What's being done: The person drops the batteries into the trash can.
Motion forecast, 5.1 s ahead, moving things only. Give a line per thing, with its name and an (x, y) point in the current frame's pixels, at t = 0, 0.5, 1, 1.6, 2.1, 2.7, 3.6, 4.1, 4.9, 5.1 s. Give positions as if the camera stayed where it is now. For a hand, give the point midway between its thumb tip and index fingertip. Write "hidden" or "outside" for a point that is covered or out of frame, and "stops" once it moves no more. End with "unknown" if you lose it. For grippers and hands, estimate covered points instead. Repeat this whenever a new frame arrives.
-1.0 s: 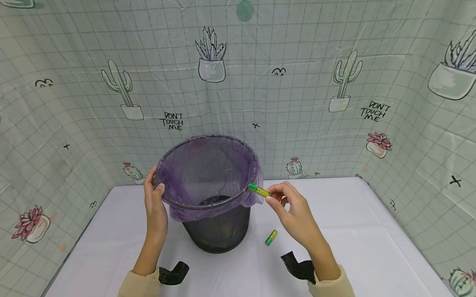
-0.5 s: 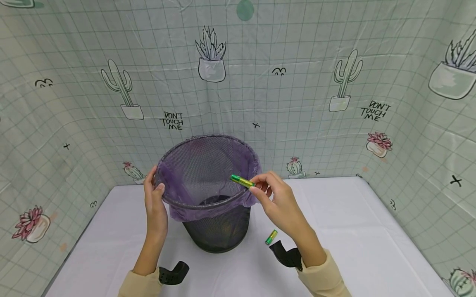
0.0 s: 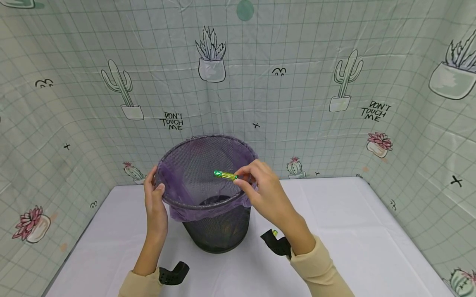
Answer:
right hand: (238, 180) (236, 181) (254, 193) (272, 213) (271, 229) (270, 239) (277, 241) (280, 244) (279, 240) (280, 236)

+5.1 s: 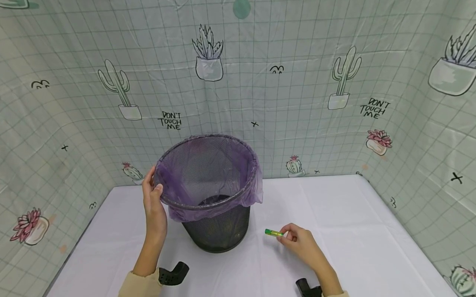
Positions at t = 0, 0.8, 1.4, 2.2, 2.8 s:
green and yellow battery: (274, 233) (278, 214) (266, 198) (226, 192) hidden
right hand: (279, 235) (284, 219) (272, 204) (233, 194) (244, 209)

